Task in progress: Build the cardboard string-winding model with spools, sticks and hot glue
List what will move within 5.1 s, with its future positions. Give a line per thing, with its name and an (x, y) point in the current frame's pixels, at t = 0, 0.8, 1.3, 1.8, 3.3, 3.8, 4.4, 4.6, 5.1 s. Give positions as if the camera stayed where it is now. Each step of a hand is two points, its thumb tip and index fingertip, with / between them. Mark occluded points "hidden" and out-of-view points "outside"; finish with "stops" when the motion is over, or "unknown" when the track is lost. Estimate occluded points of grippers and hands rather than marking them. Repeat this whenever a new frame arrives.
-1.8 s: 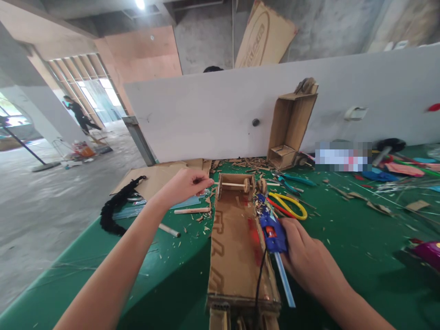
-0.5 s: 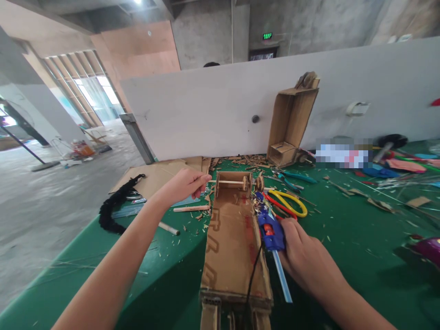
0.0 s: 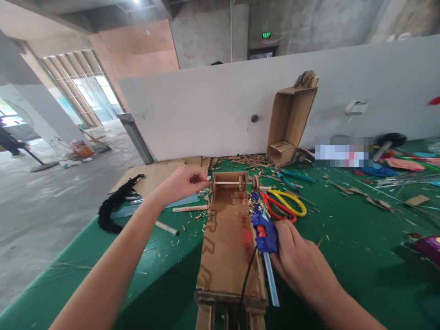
cardboard model with stick axle and spools: (231, 249) (230, 250) (230, 249) (230, 250) (240, 238) (243, 241) stops
blue hot glue gun: (265, 233) (264, 233) (297, 245) (329, 212) (348, 220) stops
right hand: (276, 238)/(269, 229) (275, 238)/(268, 219) (310, 246)/(299, 227) (328, 220)/(334, 212) (287, 223)/(283, 229) (285, 202)/(273, 197) (250, 167)/(244, 172) (250, 168)/(246, 175) (250, 174)/(248, 181)

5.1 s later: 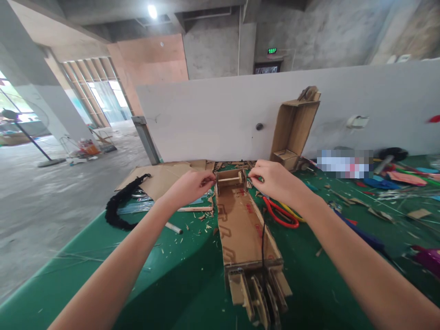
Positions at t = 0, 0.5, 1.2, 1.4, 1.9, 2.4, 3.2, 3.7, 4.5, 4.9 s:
right hand: (254, 177)/(253, 184) (253, 180)/(256, 185) (253, 186)/(253, 191) stops

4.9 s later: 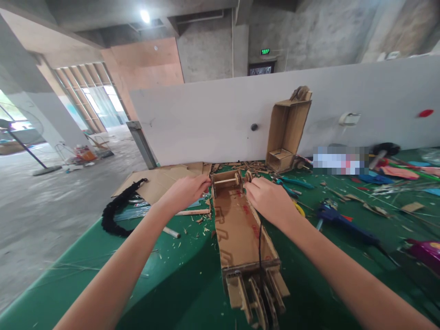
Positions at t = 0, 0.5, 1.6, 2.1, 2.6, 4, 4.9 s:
left hand: (208, 184)/(209, 187) (207, 185)/(208, 187) (208, 184)/(208, 188) (207, 186)/(206, 190) (209, 185)/(208, 185) (207, 185)/(207, 186) (229, 183)/(228, 182)
right hand: (250, 191)/(250, 194) (249, 191)/(249, 194) (250, 191)/(249, 194) (251, 192)/(250, 196) (251, 192)/(252, 197) (259, 189)/(259, 191) (262, 198)/(257, 199)

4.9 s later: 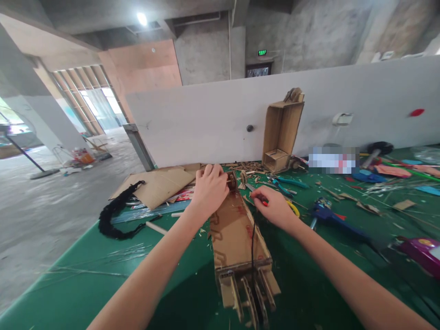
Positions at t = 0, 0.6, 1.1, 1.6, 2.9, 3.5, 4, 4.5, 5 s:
cardboard model with stick axle and spools: (238, 241) (239, 241) (239, 241) (238, 232) (226, 206) (225, 214) (231, 194) (225, 198) (223, 201)
left hand: (224, 184)/(223, 184) (216, 187)/(215, 188) (206, 167)/(210, 175) (190, 151)/(215, 164) (182, 202)/(216, 154) (192, 181)/(203, 153) (195, 192)/(186, 167) (196, 207)/(184, 189) (197, 212)/(180, 186)
right hand: (256, 198)/(252, 199) (255, 203)/(247, 205) (248, 198)/(241, 193) (244, 188)/(238, 175) (243, 202)/(236, 182) (247, 193)/(238, 188) (269, 193)/(265, 186) (278, 205)/(277, 198) (279, 203)/(279, 198)

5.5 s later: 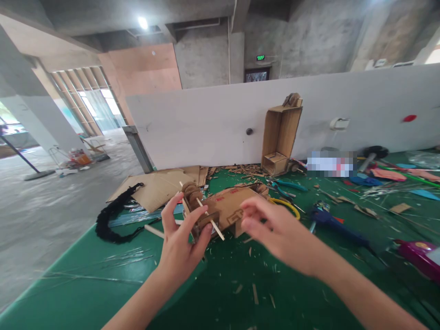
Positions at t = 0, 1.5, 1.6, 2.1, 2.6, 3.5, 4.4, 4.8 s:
cardboard model with stick axle and spools: (223, 209) (231, 216) (231, 216) (231, 217) (231, 216) (232, 216) (231, 215) (226, 213)
teal-handled cutting pliers: (286, 188) (286, 188) (286, 188) (286, 188) (286, 188) (286, 188) (276, 184) (275, 182)
left hand: (204, 224)/(206, 210) (218, 243)/(206, 233) (221, 242)/(207, 218) (224, 242)/(219, 215) (224, 242)/(220, 215) (224, 242)/(220, 216) (226, 247)/(218, 215) (223, 243)/(211, 213)
right hand: (242, 222)/(239, 213) (261, 202)/(257, 210) (261, 202)/(258, 211) (262, 201)/(260, 213) (263, 200)/(261, 211) (263, 201)/(260, 211) (268, 185)/(277, 181) (270, 184)/(278, 180)

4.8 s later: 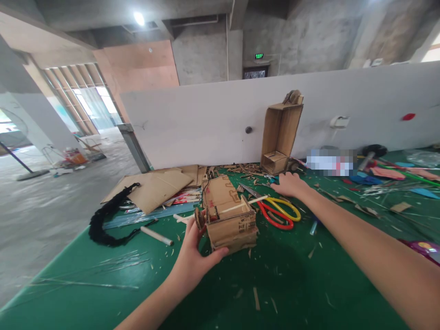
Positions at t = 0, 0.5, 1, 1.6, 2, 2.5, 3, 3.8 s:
cardboard model with stick axle and spools: (225, 214) (216, 208) (218, 209) (225, 212) stops
teal-handled cutting pliers: (275, 182) (279, 215) (265, 224) (261, 223) stops
left hand: (222, 246)/(210, 214) (216, 234)/(204, 216) (216, 235)/(206, 212) (222, 239)/(212, 214) stops
right hand: (270, 184)/(278, 179) (275, 211)/(264, 208) (257, 223)/(243, 209) (258, 221)/(247, 207) (251, 220)/(243, 210) (254, 219)/(243, 209) (253, 219)/(243, 209) (247, 222)/(247, 227)

